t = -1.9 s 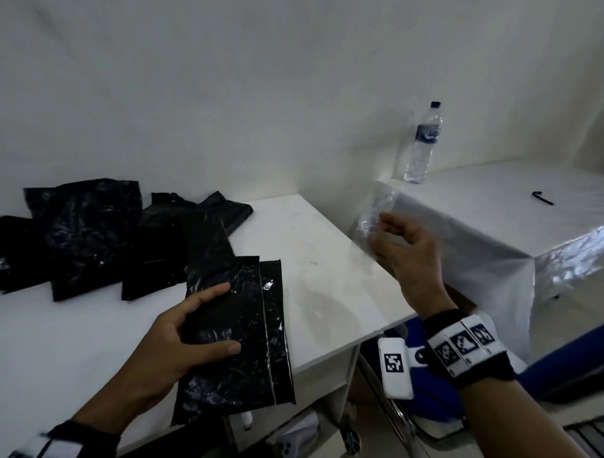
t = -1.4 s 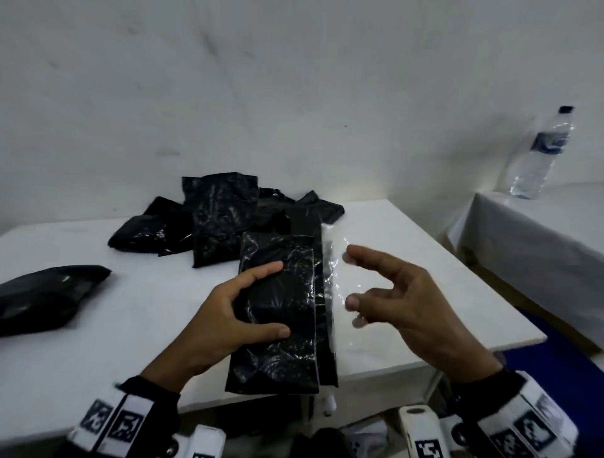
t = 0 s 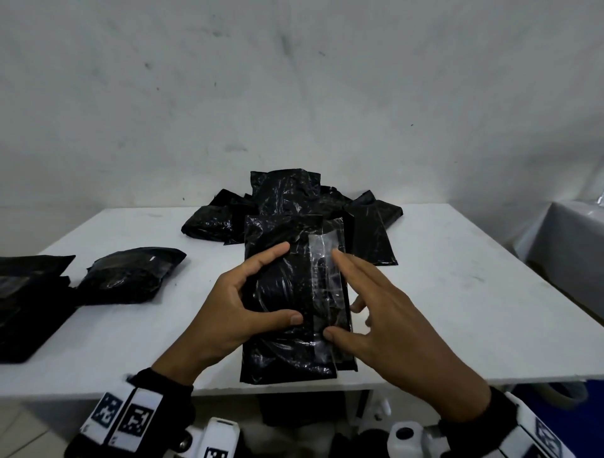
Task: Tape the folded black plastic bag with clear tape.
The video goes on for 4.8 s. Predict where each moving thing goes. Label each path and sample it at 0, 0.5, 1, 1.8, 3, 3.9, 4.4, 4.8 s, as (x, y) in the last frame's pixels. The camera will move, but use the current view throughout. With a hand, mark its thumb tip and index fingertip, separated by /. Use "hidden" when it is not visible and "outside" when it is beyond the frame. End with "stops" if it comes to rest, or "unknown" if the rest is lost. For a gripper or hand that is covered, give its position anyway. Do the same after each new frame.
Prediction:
black plastic bag: (296, 300) (297, 306) (300, 315) (308, 293) (291, 314) (286, 341) (285, 345) (290, 339)
strip of clear tape: (327, 293) (330, 302) (334, 320) (327, 305) (301, 328) (283, 356) (276, 358) (293, 352)
left hand: (297, 324)/(289, 248) (295, 333)/(291, 254) (296, 338)/(298, 259) (300, 344)/(263, 254) (283, 336)/(274, 288) (285, 385)/(271, 332) (269, 390)/(257, 335) (288, 337)/(284, 304)
right hand: (323, 334)/(333, 249) (336, 281)/(357, 221) (326, 262)/(323, 255) (347, 264)/(345, 260) (331, 309)/(321, 316) (281, 383)/(300, 333) (279, 387)/(291, 337) (295, 325)/(295, 301)

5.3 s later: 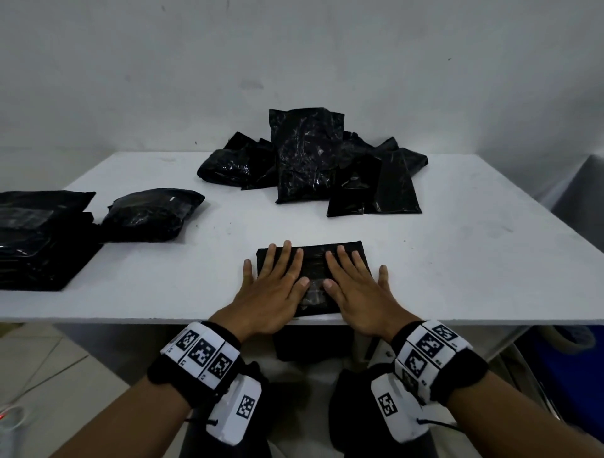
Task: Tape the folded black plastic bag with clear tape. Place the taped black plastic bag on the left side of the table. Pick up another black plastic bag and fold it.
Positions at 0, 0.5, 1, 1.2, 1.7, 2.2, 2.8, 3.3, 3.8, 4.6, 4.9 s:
black plastic bag: (315, 278) (307, 280) (305, 287) (287, 292) (257, 271) (222, 244) (125, 264) (111, 267) (119, 265) (108, 258) (108, 258)
strip of clear tape: (315, 293) (309, 292) (307, 301) (289, 311) (253, 302) (212, 265) (114, 274) (108, 277) (117, 276) hidden hidden
left hand: (307, 281)/(301, 250) (286, 270)/(278, 247) (302, 272)/(285, 242) (287, 280)/(274, 250) (227, 266)/(226, 225) (177, 257)/(189, 251) (95, 263)/(79, 242) (130, 287)/(127, 257) (133, 289)/(130, 261) (245, 189)/(241, 182) (276, 163)/(264, 162)
right hand: (326, 281)/(327, 253) (347, 269)/(343, 248) (338, 291)/(349, 282) (325, 279)/(344, 263) (309, 259)/(304, 243) (278, 238)/(274, 231) (179, 262)/(181, 257) (161, 267)/(177, 251) (166, 282)/(174, 249) (316, 189)/(322, 179) (334, 158)/(338, 151)

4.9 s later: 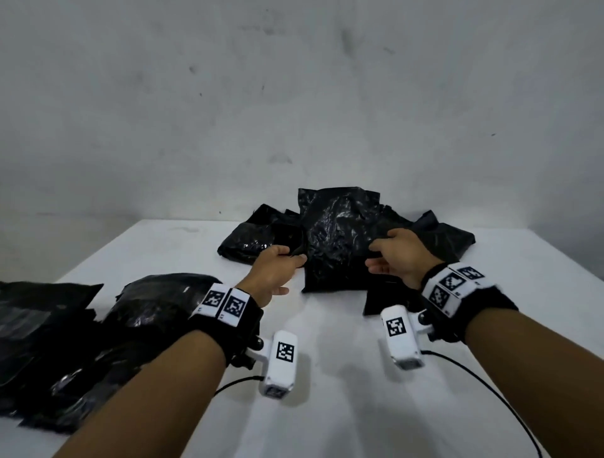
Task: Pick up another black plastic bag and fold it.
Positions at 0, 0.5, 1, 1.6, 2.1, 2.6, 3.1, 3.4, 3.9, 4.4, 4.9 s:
black plastic bag: (338, 239) (336, 240) (321, 255) (341, 335) (332, 346) (327, 342) (322, 342) (327, 333) (334, 338) (330, 334) (329, 330)
left hand: (306, 254)/(292, 248) (319, 250)/(308, 240) (290, 266)/(276, 254) (303, 367)/(294, 327) (308, 368)/(294, 328) (303, 366)/(289, 325) (284, 324)/(285, 314) (275, 320)/(279, 312) (281, 315)/(284, 308) (278, 311)/(285, 302) (273, 307)/(277, 305)
right hand: (373, 249)/(380, 244) (363, 250)/(367, 245) (368, 272)/(364, 257) (400, 307)/(417, 264) (262, 282)/(292, 269) (260, 279)/(269, 267) (249, 280)/(267, 258) (382, 315)/(369, 279) (418, 293)/(413, 274) (401, 309)/(400, 269) (378, 327)/(371, 314)

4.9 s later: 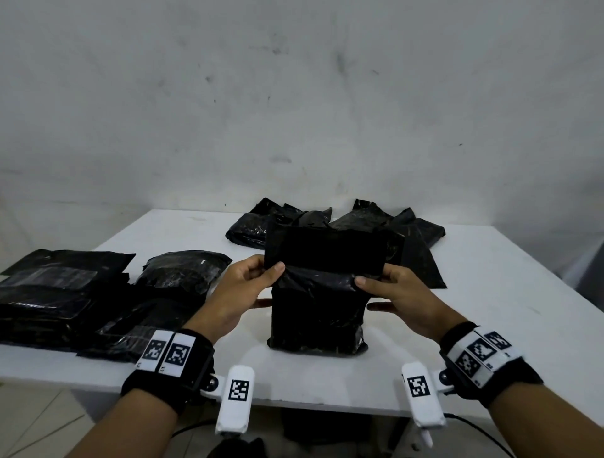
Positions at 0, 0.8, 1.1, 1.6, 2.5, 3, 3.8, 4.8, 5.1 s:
black plastic bag: (321, 289) (322, 290) (322, 290) (323, 285) (320, 303) (320, 307) (317, 310) (311, 302) (312, 305)
left hand: (280, 265)/(282, 265) (278, 269)/(276, 270) (271, 259)/(271, 260) (270, 258)/(272, 261) (280, 290)/(277, 264) (274, 301)/(271, 270) (271, 309)/(268, 273) (255, 313)/(292, 250) (339, 282)/(340, 261)
right hand: (358, 281)/(353, 273) (371, 275)/(371, 280) (375, 267)/(382, 276) (377, 268)/(374, 271) (371, 298)/(368, 274) (373, 304)/(369, 275) (366, 319)/(372, 288) (359, 300)/(351, 276) (361, 300)/(353, 275)

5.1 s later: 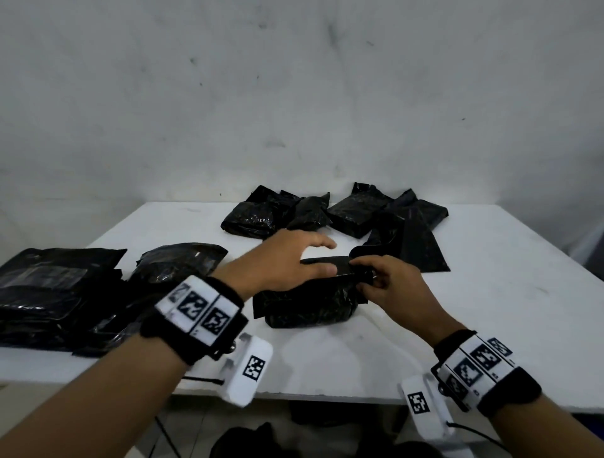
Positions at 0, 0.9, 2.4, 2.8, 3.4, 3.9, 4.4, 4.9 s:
black plastic bag: (310, 295) (316, 296) (319, 289) (320, 298) (314, 302) (311, 309) stops
left hand: (335, 271)/(337, 248) (322, 293)/(338, 261) (322, 331)/(323, 244) (321, 307)/(322, 246) (311, 300)/(308, 238) (317, 317)/(315, 250) (324, 323)/(318, 251) (326, 316)/(305, 237)
right hand: (360, 287)/(351, 262) (356, 283)/(344, 258) (321, 229)/(325, 239) (314, 233)/(316, 246) (326, 243)/(332, 225) (321, 258)/(323, 235) (317, 256)/(322, 243) (319, 256)/(323, 245)

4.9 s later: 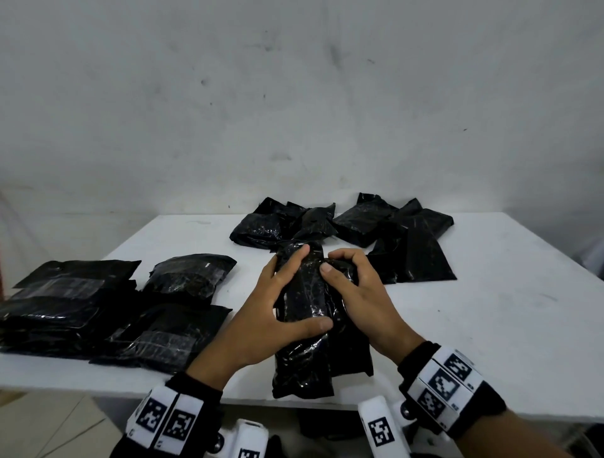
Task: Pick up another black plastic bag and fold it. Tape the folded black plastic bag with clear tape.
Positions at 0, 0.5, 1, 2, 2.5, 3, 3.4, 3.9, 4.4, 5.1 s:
black plastic bag: (321, 319) (322, 319) (345, 321) (477, 332) (565, 338) (564, 307) (573, 310) (597, 317) (593, 318) (509, 303)
left hand: (331, 323)/(310, 247) (326, 362)/(313, 260) (349, 369)/(340, 267) (477, 386)/(467, 272) (564, 385)/(545, 279) (561, 341)/(544, 260) (571, 343)/(552, 265) (597, 354)/(571, 268) (593, 357)/(570, 269) (512, 351)/(499, 250)
right hand: (324, 265)/(328, 255) (324, 263)/(330, 254) (374, 254)/(361, 254) (568, 286)/(550, 286) outside outside outside outside outside outside

